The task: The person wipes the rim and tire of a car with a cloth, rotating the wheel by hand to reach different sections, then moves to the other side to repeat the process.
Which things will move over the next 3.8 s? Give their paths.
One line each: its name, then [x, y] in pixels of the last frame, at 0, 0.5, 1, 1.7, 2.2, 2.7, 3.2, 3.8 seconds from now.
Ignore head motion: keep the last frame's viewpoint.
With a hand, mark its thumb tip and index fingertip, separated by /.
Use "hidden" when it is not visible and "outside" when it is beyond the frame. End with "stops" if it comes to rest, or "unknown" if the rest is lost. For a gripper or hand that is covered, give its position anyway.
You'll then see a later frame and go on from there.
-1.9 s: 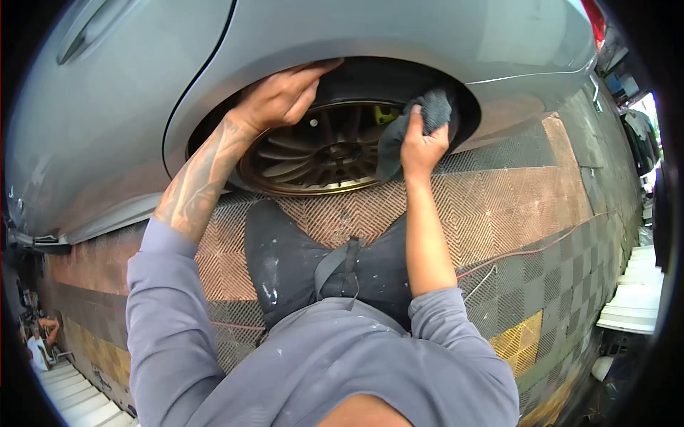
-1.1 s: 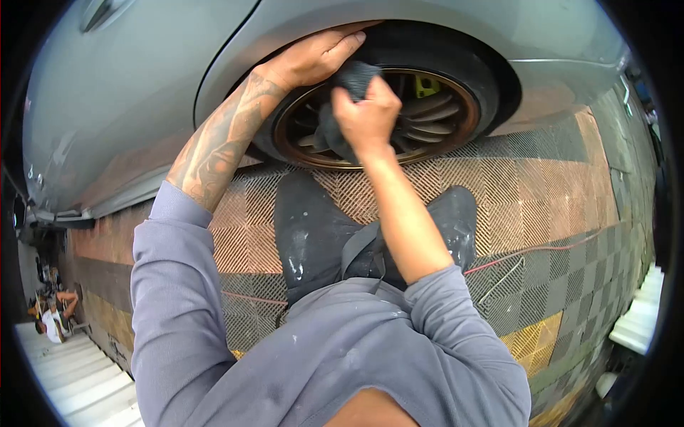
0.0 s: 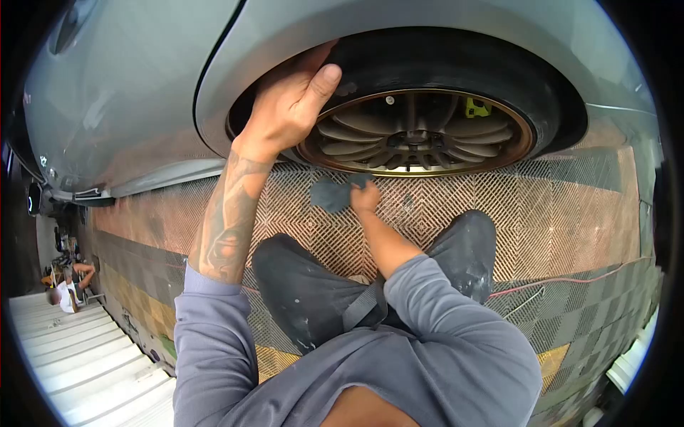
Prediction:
dark gray microfiber cloth: [335, 193] [440, 189] [595, 158] [292, 173] [265, 144] [298, 169] [307, 182] [309, 188]
left hand: [337, 68]/[329, 33] [341, 80]/[327, 30] [349, 86]/[330, 32] [297, 176]/[294, 163] [288, 135]/[265, 126] [299, 161]/[312, 156] [309, 175]/[322, 166] [328, 175]/[319, 179]
right hand: [356, 181]/[360, 179] [490, 177]/[488, 175] [566, 137]/[576, 107] [397, 142]/[340, 124] [466, 104]/outside [447, 108]/outside [446, 97]/outside [453, 84]/outside

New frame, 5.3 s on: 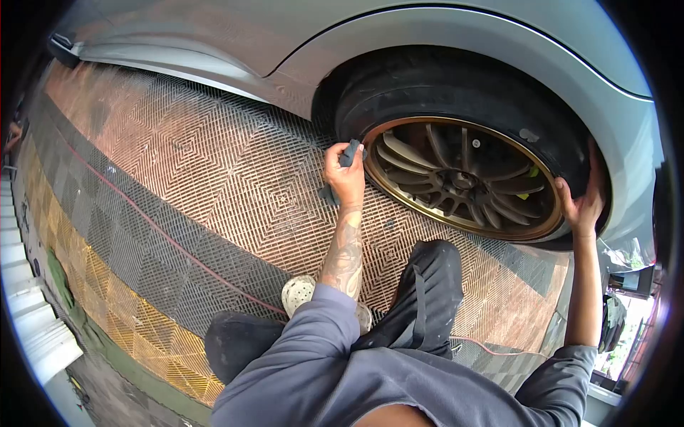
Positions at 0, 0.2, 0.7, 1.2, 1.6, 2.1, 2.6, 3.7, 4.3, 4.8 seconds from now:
dark gray microfiber cloth: [347, 157] [350, 159] [329, 162] [344, 157] [349, 161] [344, 182] [336, 176] [555, 227] [495, 268] [520, 249]
left hand: [359, 145]/[351, 144] [358, 152]/[352, 148] [365, 139]/[362, 132] [347, 148]/[344, 143] [354, 155]/[347, 151] [375, 180]/[368, 184] [365, 167]/[356, 167] [565, 216]/[569, 201] [551, 154]/[575, 145] [554, 148]/[575, 122]
right hand: [560, 173]/[593, 139] [560, 173]/[593, 138] [560, 174]/[593, 140] [561, 168]/[591, 137] [563, 170]/[592, 139] [561, 171]/[591, 139] [559, 174]/[589, 145] [529, 251]/[557, 226] [526, 261]/[521, 255] [535, 244]/[550, 253]

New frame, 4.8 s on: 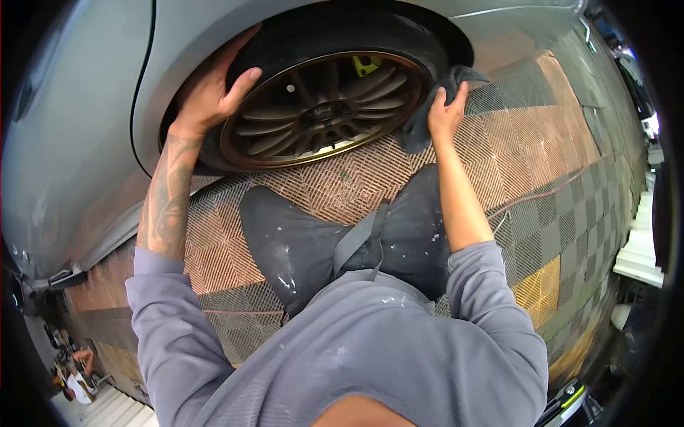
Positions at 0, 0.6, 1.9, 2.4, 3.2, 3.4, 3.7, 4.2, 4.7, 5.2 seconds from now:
dark gray microfiber cloth: [433, 105] [341, 145] [344, 126] [342, 128] [340, 150] [350, 127] [346, 124] [353, 150] [340, 144] [346, 172]
right hand: [441, 85]/[467, 77] [351, 119]/[354, 120] [358, 103]/[357, 106] [348, 103]/[355, 101] [357, 131]/[358, 125] [359, 107]/[359, 103] [356, 109]/[355, 103] [365, 135]/[362, 127] [341, 126]/[349, 127] [360, 155]/[359, 153]

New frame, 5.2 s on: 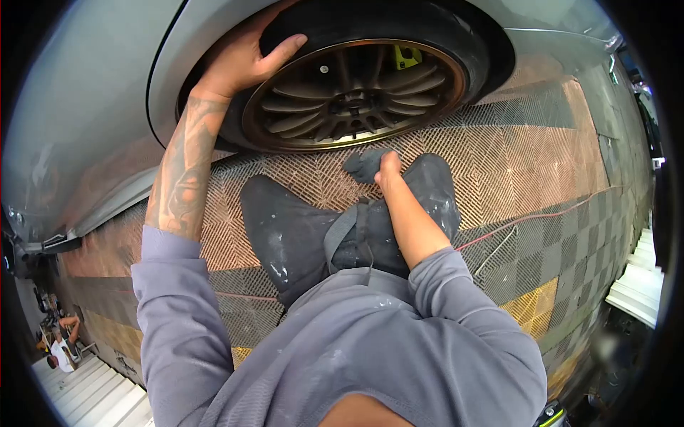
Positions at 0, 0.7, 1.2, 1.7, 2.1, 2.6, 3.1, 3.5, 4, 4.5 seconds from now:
dark gray microfiber cloth: [364, 164] [359, 156] [364, 156] [359, 157] [360, 159] [371, 155] [372, 153] [382, 144] [391, 148] [398, 150]
right hand: [381, 149]/[379, 147] [366, 142]/[364, 143] [334, 153]/[339, 139] [377, 137]/[372, 140] [376, 130]/[379, 127] [393, 130]/[390, 127] [396, 128]/[391, 129] [419, 117]/[417, 115] [424, 113]/[422, 113] [425, 113]/[423, 107]

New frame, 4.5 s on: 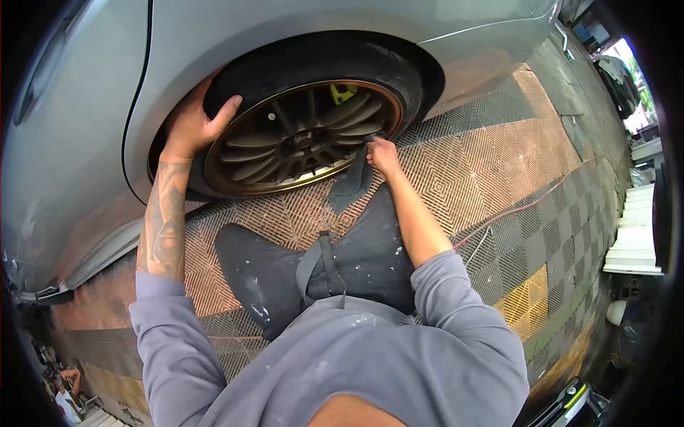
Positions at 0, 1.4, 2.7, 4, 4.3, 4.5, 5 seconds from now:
dark gray microfiber cloth: [354, 179] [390, 156] [185, 164] [216, 236] [244, 351] outside hidden
left hand: [239, 96]/[225, 58] [235, 94]/[219, 64] [218, 173]/[209, 170] [210, 217]/[212, 222] [230, 340]/[235, 324] outside unknown
right hand: [373, 139]/[372, 134] [437, 134]/[425, 122] [182, 159]/[183, 158] [183, 163]/[169, 162] [220, 207]/[224, 194] outside/[223, 394] unknown

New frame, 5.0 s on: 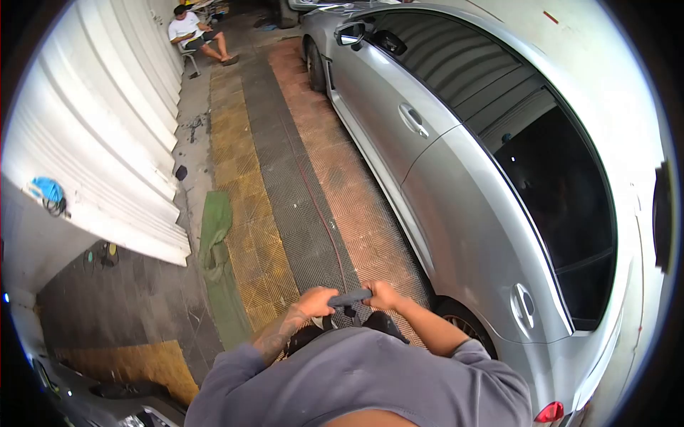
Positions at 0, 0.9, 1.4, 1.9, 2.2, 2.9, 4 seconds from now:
dark gray microfiber cloth: [349, 298] [287, 176] [307, 140] [319, 123] [292, 85] [259, 62] [292, 63]
left hand: [335, 308]/[334, 296] [269, 182]/[271, 178] [292, 134]/[294, 134] [299, 128]/[299, 126] [278, 92]/[279, 98] [253, 60]/[252, 63] [283, 58]/[282, 60]
right hand: [363, 300]/[367, 293] [307, 178]/[309, 175] [322, 149]/[327, 150] [334, 116]/[337, 117] [307, 69]/[302, 72] [265, 54]/[264, 57] [302, 62]/[299, 66]

